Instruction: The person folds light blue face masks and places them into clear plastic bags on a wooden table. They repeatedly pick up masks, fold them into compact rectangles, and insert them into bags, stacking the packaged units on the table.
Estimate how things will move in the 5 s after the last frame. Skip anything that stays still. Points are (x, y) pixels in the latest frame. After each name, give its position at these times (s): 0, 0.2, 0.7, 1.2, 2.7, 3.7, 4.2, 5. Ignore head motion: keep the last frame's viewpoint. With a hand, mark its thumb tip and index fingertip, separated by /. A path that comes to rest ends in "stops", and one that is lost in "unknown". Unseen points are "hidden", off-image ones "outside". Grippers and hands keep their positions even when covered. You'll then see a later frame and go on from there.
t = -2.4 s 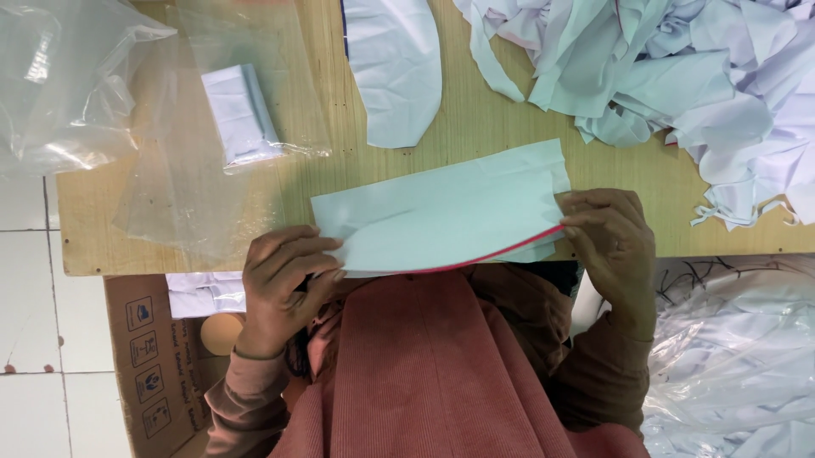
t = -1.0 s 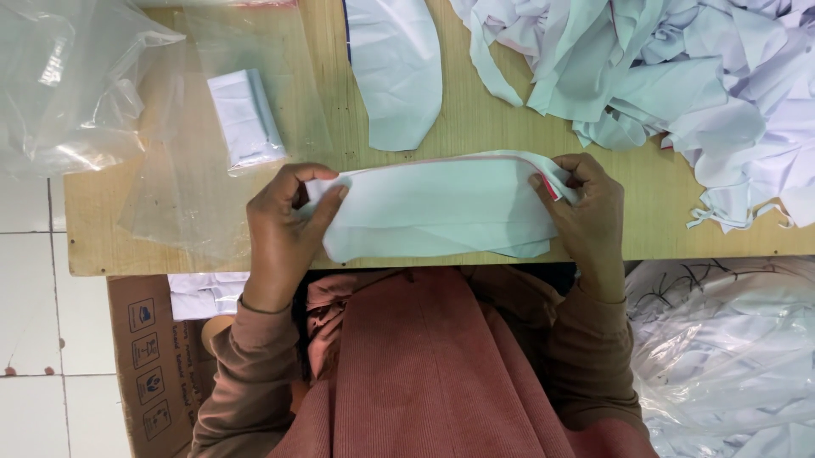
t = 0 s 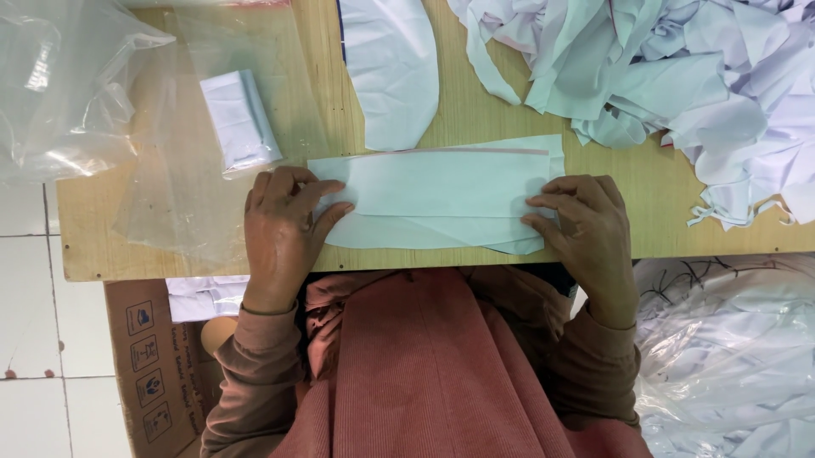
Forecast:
left hand: (349, 197)/(337, 186) (342, 193)/(331, 193) (331, 185)/(320, 188) (327, 185)/(317, 191) (314, 177)/(291, 172) (329, 180)/(311, 151) (319, 178)/(332, 173) (338, 187)/(327, 189)
right hand: (524, 212)/(532, 199) (525, 211)/(530, 200) (528, 211)/(531, 208) (529, 203)/(532, 206) (543, 174)/(545, 160) (505, 175)/(524, 152) (526, 174)/(533, 182) (528, 188)/(538, 198)

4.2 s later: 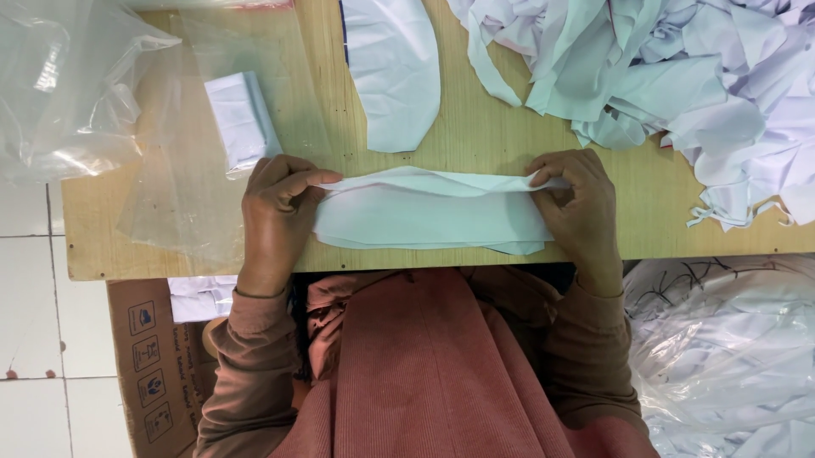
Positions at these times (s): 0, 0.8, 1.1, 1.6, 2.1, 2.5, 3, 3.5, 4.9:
light blue fabric mask with red trim: (433, 210) (435, 217) (433, 216) (476, 196) (438, 199) (438, 199) (434, 207) (441, 186) (438, 187)
left hand: (323, 182)/(335, 177) (341, 191)/(330, 193) (342, 195)/(335, 190) (401, 277)/(425, 267) (407, 290)/(425, 285) (413, 296)/(433, 293) (414, 302)/(437, 300) (421, 255)/(440, 242) (412, 238)/(400, 198)
right hand: (527, 178)/(535, 186) (529, 193)/(539, 203) (522, 195)/(529, 189) (548, 107)/(541, 98) (414, 104)/(408, 100) (426, 99)/(411, 76) (426, 224)/(417, 194) (425, 284)/(434, 215) (443, 183)/(445, 178)

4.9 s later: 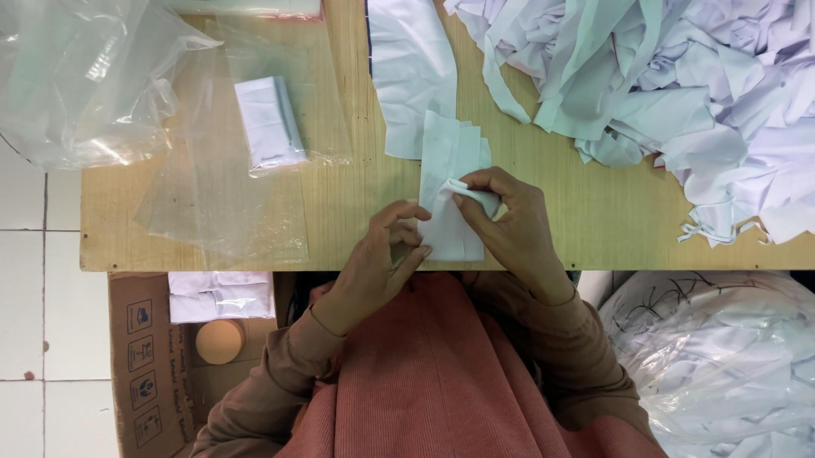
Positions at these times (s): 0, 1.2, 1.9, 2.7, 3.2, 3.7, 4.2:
light blue fabric mask with red trim: (452, 197) (455, 187) (457, 191) (465, 208) (463, 210) (455, 208) (443, 205)
left hand: (424, 246)/(416, 206) (424, 218)/(421, 210) (437, 161)/(437, 145) (438, 203)/(445, 212) (432, 237)/(438, 220) (438, 239)/(438, 219) (432, 203)/(427, 181)
right hand: (458, 193)/(460, 189) (431, 262)/(436, 244) (438, 256)/(438, 243) (440, 255)/(441, 243) (444, 253)/(444, 247) (449, 233)/(449, 224) (440, 193)/(443, 186)

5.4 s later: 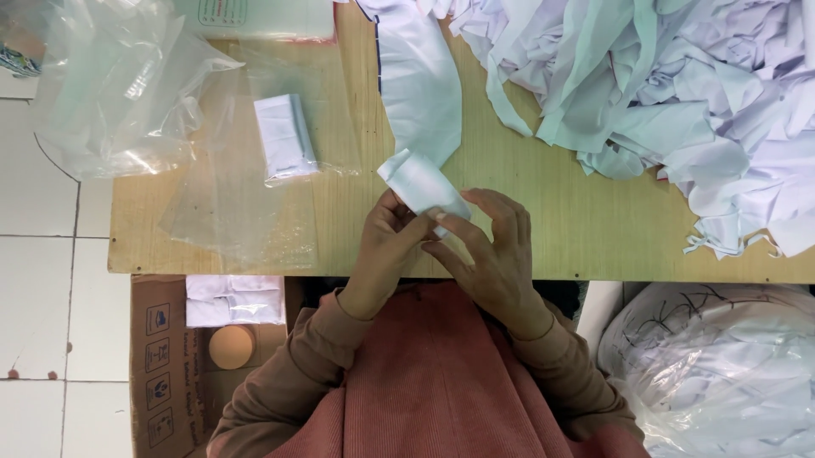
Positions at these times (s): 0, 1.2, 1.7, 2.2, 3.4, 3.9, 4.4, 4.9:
light blue fabric mask with red trim: (424, 190) (407, 224) (432, 212) (480, 189) (533, 211) (520, 249) (496, 252) (422, 244)
clear plastic bag containing folded fabric: (294, 116) (294, 116) (294, 116) (314, 131) (400, 209) stops
left hand: (443, 209)/(428, 205) (430, 228)/(433, 220) (389, 164)/(370, 139) (339, 199)/(343, 198) (476, 276)/(453, 258) (453, 242)/(456, 246) (461, 248)/(466, 244) (484, 270)/(487, 262)
right hand: (421, 239)/(439, 213) (432, 246)/(440, 235) (456, 236)/(459, 220) (497, 221)/(509, 205) (540, 244)/(559, 231) (528, 283)/(539, 260) (515, 278)/(524, 261) (461, 253)/(473, 255)

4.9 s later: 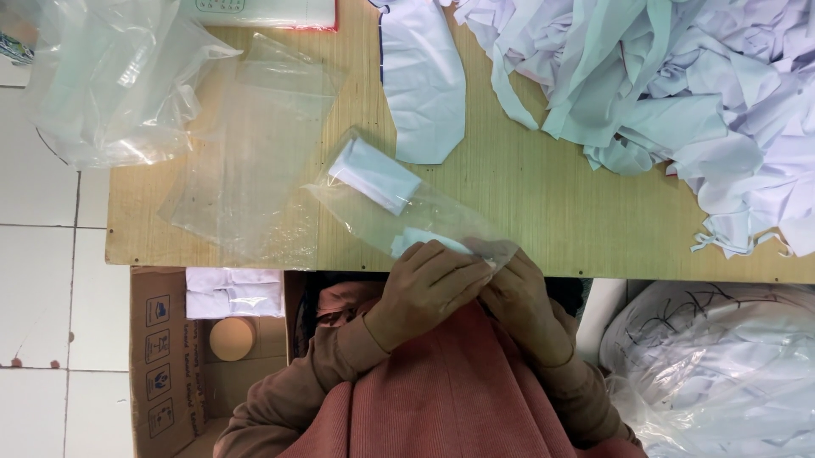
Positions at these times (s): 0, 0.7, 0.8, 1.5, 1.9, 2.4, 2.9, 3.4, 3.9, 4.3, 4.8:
light blue fabric mask with red trim: (427, 244) (378, 250) (366, 254) (332, 254) (321, 246) (303, 244) (300, 245) (305, 246) (318, 245) (372, 270) (410, 274)
clear plastic bag containing folded fabric: (407, 210) (376, 225) (374, 230) (371, 234) (372, 234) (361, 238) (362, 242) (370, 240) (383, 239) (408, 240) (447, 217)
left hand: (491, 273)/(494, 266) (475, 273)/(477, 265) (475, 270)/(478, 262) (468, 287)/(468, 280) (391, 285)/(389, 263) (357, 272)/(365, 246) (372, 286)/(368, 254) (381, 293)/(379, 256) (412, 297)/(400, 250) (396, 231)/(398, 208) (419, 223)/(405, 214)
right hand: (467, 254)/(479, 257) (424, 255)/(430, 247) (415, 257)/(421, 248) (407, 276)/(411, 261) (384, 284)/(380, 266) (384, 291)/(375, 274) (394, 289)/(374, 268) (446, 290)/(448, 283) (440, 310)/(443, 285) (500, 248)/(504, 244) (528, 228)/(562, 190)

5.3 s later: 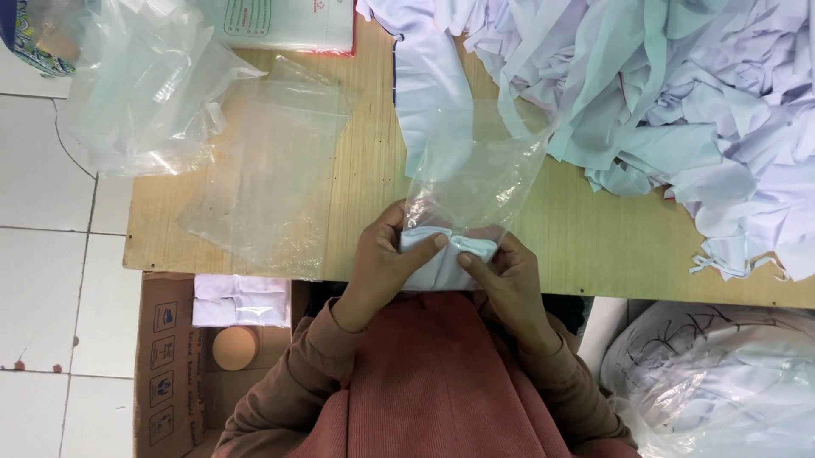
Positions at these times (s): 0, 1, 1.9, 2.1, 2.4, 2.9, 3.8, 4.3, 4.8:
light blue fabric mask with red trim: (469, 260) (408, 243) (273, 216) stops
clear plastic bag containing folded fabric: (463, 204) (388, 186) (264, 165) stops
light blue fabric mask with navy trim: (433, 89) (433, 89) (398, 143) (418, 220) (528, 260) (482, 229) stops
plain light blue fabric mask piece: hidden hidden hidden hidden hidden hidden (589, 119) (589, 119) (557, 154)
left hand: (445, 234)/(434, 214) (385, 258)/(367, 206) (420, 258)/(440, 227) (425, 269)/(436, 257) (411, 255)/(409, 253) (357, 207)/(358, 183) (458, 253)/(457, 206) (421, 239)/(408, 186) (425, 240)/(414, 195)
right hand: (459, 255)/(467, 235) (402, 224)/(403, 212) (433, 266)/(431, 267) (526, 278)/(518, 272) (707, 252)/(709, 252) (626, 237)/(622, 226) (436, 292)/(455, 225) (596, 185)/(608, 181) (552, 203)/(559, 216)

